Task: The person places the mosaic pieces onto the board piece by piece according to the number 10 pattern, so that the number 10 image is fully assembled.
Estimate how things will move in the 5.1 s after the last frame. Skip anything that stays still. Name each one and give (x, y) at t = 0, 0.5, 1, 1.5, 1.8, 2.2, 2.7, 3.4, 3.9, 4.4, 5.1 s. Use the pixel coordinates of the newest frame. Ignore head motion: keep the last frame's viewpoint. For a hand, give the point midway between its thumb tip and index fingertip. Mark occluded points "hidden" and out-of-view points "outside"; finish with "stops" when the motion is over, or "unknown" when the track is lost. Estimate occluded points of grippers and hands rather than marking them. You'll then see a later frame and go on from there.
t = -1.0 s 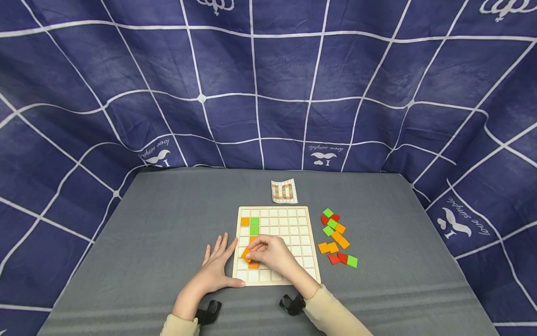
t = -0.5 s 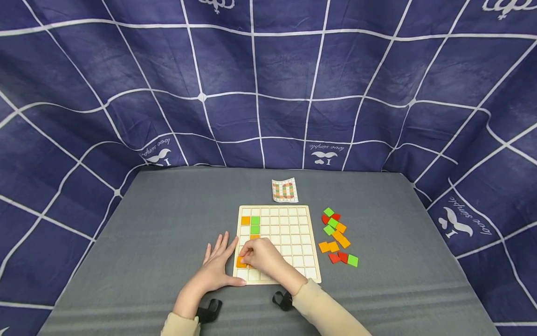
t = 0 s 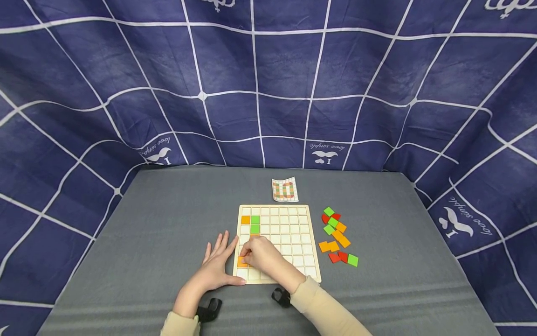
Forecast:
orange square tile: (341, 228) (341, 228) (341, 228) (341, 228) (340, 227) (340, 226) (329, 220) (271, 247) (265, 260) stops
right hand: (238, 263) (248, 246) (312, 214) (340, 227) (341, 231) (340, 232) (327, 225) (269, 251) (262, 262) (262, 263) (301, 233)

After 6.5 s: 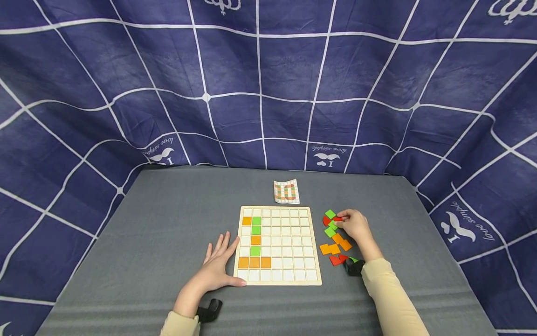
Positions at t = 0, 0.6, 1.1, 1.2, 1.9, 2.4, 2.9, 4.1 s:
red quarter-circle tile: (337, 218) (337, 217) (306, 210) (297, 213) (276, 221) stops
right hand: (336, 223) (336, 220) (304, 212) (295, 214) (273, 220) (272, 222) (300, 207) (329, 217)

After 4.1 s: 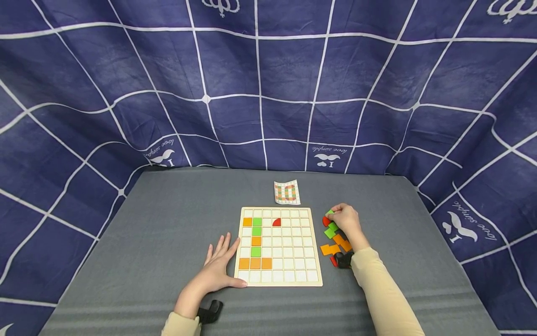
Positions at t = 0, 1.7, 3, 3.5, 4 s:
green square tile: (331, 213) (276, 229) stops
right hand: (330, 217) (272, 232) (308, 213) (332, 219) (332, 230)

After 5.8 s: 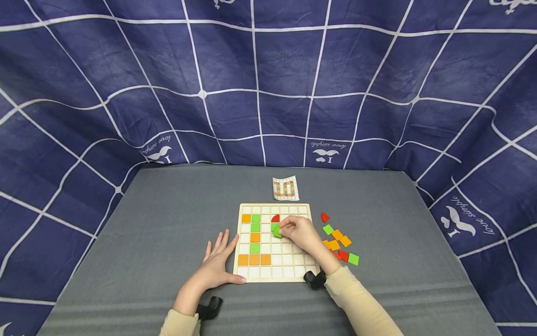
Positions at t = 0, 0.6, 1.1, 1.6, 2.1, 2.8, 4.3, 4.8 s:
orange square tile: (345, 241) (345, 241) (345, 241) (345, 241) (345, 241) (344, 240) (279, 247) (276, 247)
right hand: (276, 233) (272, 238) (275, 238) (304, 221) (340, 228) (346, 245) (276, 247) (273, 249)

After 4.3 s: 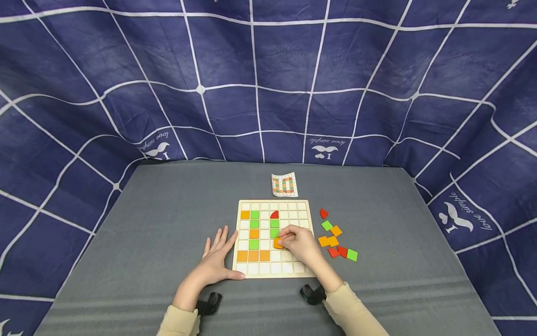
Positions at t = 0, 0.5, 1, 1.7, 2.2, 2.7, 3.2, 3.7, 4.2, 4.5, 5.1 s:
red quarter-circle tile: (343, 251) (343, 251) (343, 251) (343, 251) (342, 249) (344, 250) (336, 244) (296, 242) (276, 250) stops
right hand: (275, 244) (272, 245) (281, 242) (337, 238) (340, 251) (341, 256) (332, 250) (293, 248) (275, 254) stops

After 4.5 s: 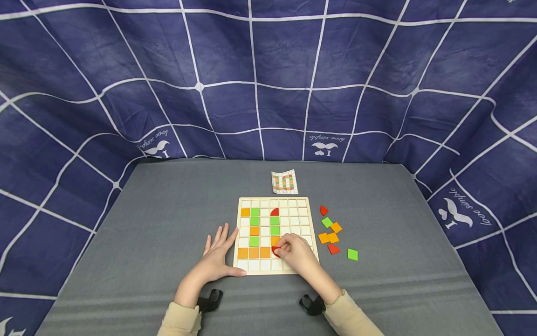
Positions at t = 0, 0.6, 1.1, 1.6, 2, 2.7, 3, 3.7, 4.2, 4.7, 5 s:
green square tile: (352, 254) (352, 254) (352, 254) (352, 254) (352, 254) (352, 253) (353, 253) (332, 240) (299, 240) (287, 248) (287, 251)
right hand: (274, 254) (274, 255) (274, 256) (294, 241) (329, 232) (351, 257) (351, 259) (327, 246) (297, 245) (285, 252) (284, 254)

